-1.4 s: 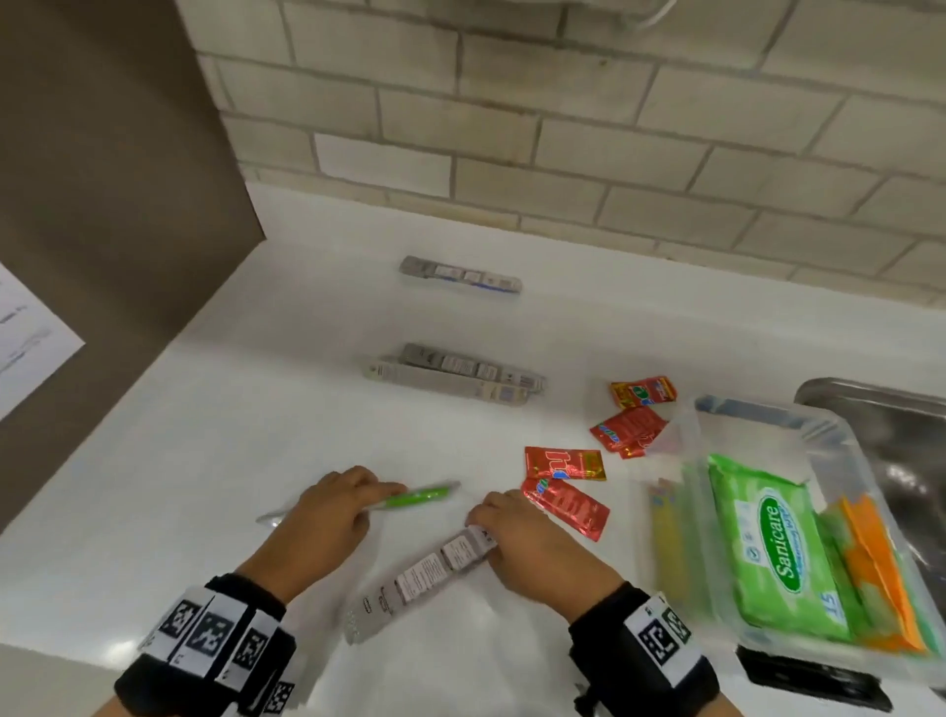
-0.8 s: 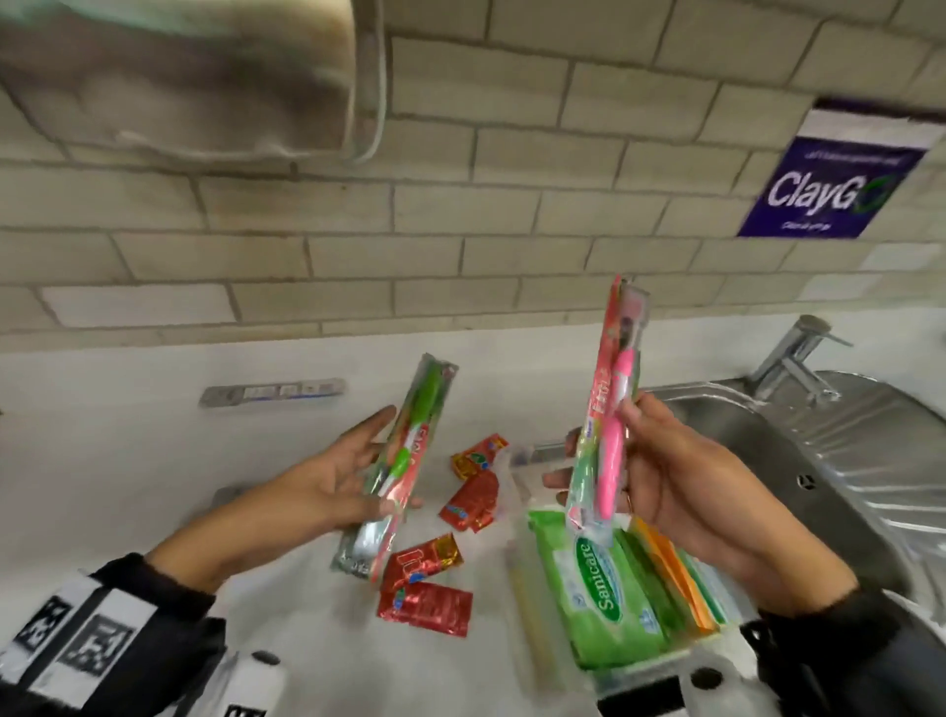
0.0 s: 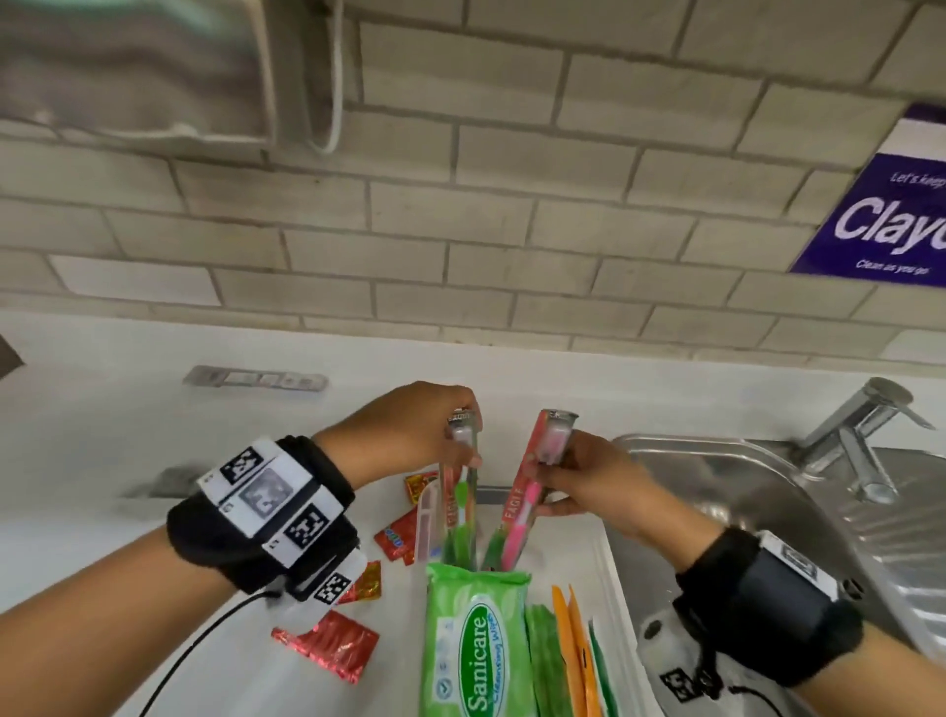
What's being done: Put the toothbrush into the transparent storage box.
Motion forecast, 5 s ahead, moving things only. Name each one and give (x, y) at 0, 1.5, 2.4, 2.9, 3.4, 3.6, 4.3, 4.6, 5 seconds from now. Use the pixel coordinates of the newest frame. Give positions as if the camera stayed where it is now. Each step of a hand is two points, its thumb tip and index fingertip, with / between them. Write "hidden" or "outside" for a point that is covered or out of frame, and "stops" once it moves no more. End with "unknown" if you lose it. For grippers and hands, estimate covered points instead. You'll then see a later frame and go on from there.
pink toothbrush in pack: (528, 492) hidden (488, 509) stops
orange toothbrush in yellow-blue pack: hidden (271, 514) (227, 562) (211, 544) (348, 397) (459, 422) (520, 506) (525, 504) (514, 504)
blue toothbrush in pack: (278, 485) (278, 485) (265, 465) (335, 455) (642, 459) (707, 445) (555, 498) (553, 516) (542, 526)
left hand: (486, 459)/(483, 428) (194, 509)/(230, 473) (99, 580)/(130, 552) (79, 562)/(90, 530) (248, 384)/(219, 349) (430, 402)/(428, 308) (551, 466)/(550, 420) (551, 470)/(556, 404) (477, 415)/(498, 396)
right hand: (524, 469)/(527, 462) (201, 361)/(233, 331) (214, 455)/(225, 464) (279, 482)/(323, 428) (676, 464)/(686, 429) (735, 433)/(767, 412) (561, 462)/(573, 467) (544, 489)/(552, 473) (515, 405)/(526, 346)

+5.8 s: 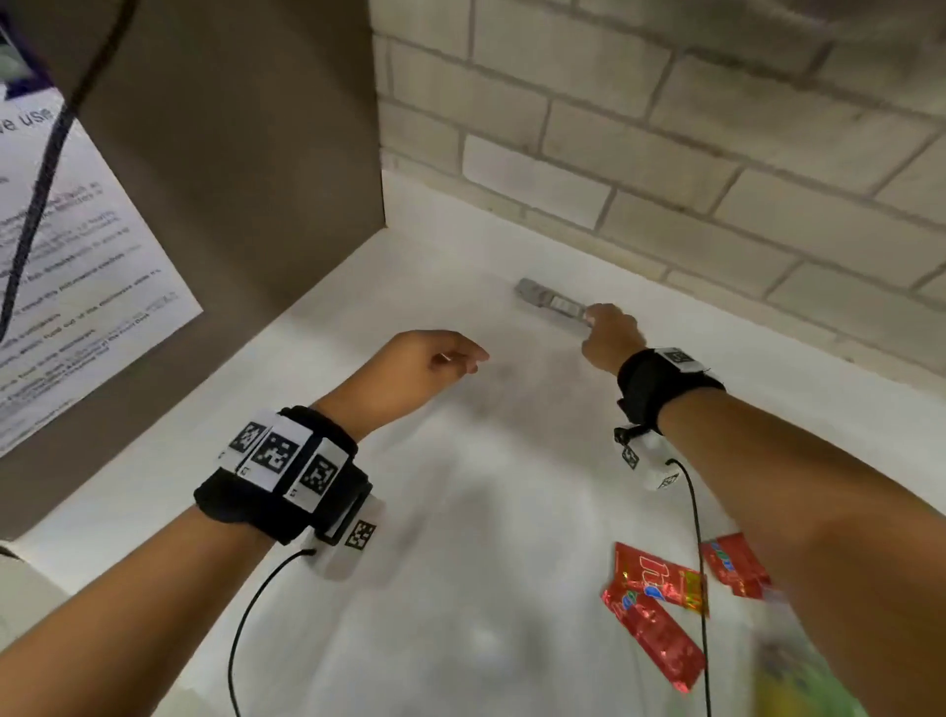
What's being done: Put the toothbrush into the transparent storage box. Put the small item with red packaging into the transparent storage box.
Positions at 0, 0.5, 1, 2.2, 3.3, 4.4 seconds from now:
blue toothbrush in pack: (565, 306) (622, 351) outside outside outside outside
red sachet with gold end: (661, 578) (661, 578) (661, 578) (661, 578) (614, 564) outside
red sachet: (653, 636) (653, 636) (653, 636) (653, 636) (610, 538) outside
left hand: (467, 366)/(493, 362) (493, 388)/(520, 382) (720, 521)/(754, 526) (742, 595)/(759, 592) (613, 533)/(653, 496) outside
right hand: (595, 343)/(587, 315) (615, 372)/(611, 361) outside outside (653, 628)/(650, 574) outside

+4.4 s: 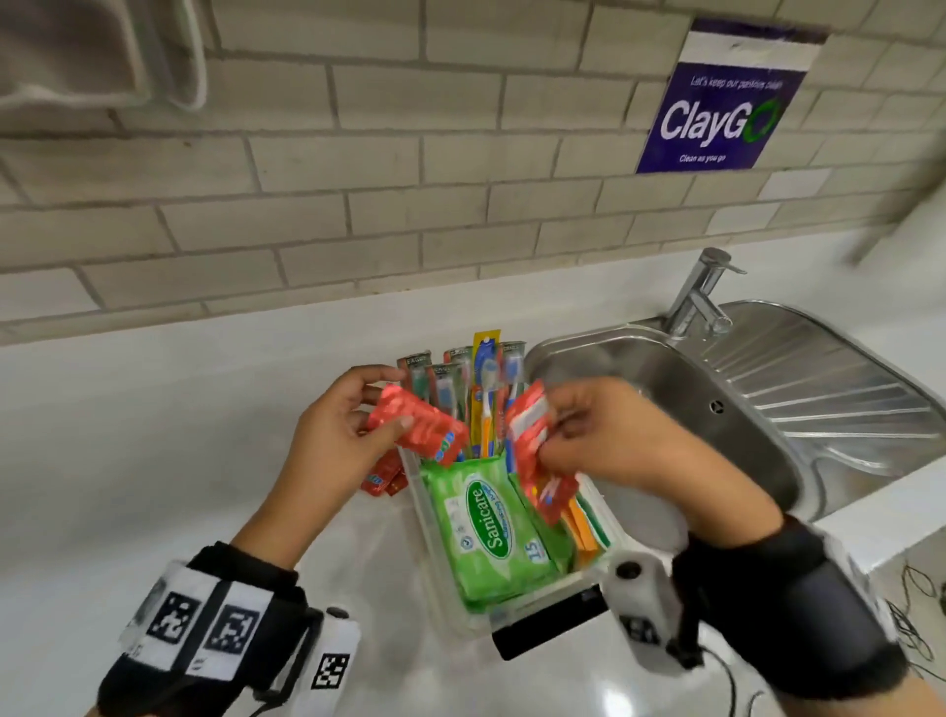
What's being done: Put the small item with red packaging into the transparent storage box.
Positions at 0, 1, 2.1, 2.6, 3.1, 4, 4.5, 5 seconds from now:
red sachet with gold end: (538, 451) (503, 420) hidden hidden hidden hidden hidden hidden
red sachet: (420, 424) (437, 446) (454, 439) hidden hidden (437, 467) stops
red sachet: (381, 472) (381, 472) (381, 472) (381, 472) (383, 466) (499, 438) stops
left hand: (414, 421)/(410, 381) (440, 432)/(453, 413) (447, 425)/(454, 422) (373, 406)/(373, 390) (380, 469)/(378, 452) (415, 361)/(416, 341) (405, 468)/(398, 485) (392, 434)/(389, 436)
right hand: (536, 461)/(531, 454) (508, 402)/(508, 411) (530, 438)/(527, 411) stops

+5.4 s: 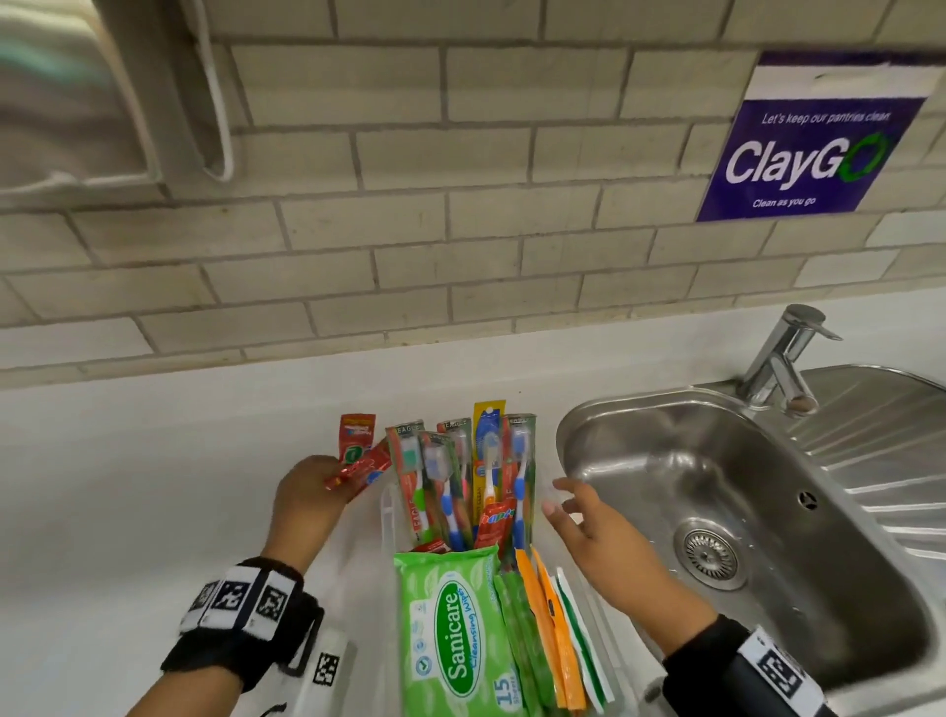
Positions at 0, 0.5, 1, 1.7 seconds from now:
red and yellow sachet: (355, 441) (501, 435) (530, 529) (524, 542)
red sachet with gold end: (362, 469) (519, 509) (487, 480) (522, 466)
left hand: (365, 476)/(357, 488) (497, 530)/(500, 505) (455, 480)/(472, 455) (470, 500)/(513, 475)
right hand: (543, 504)/(548, 481) (496, 423)/(492, 383) (528, 504)/(518, 490) (535, 500)/(523, 492)

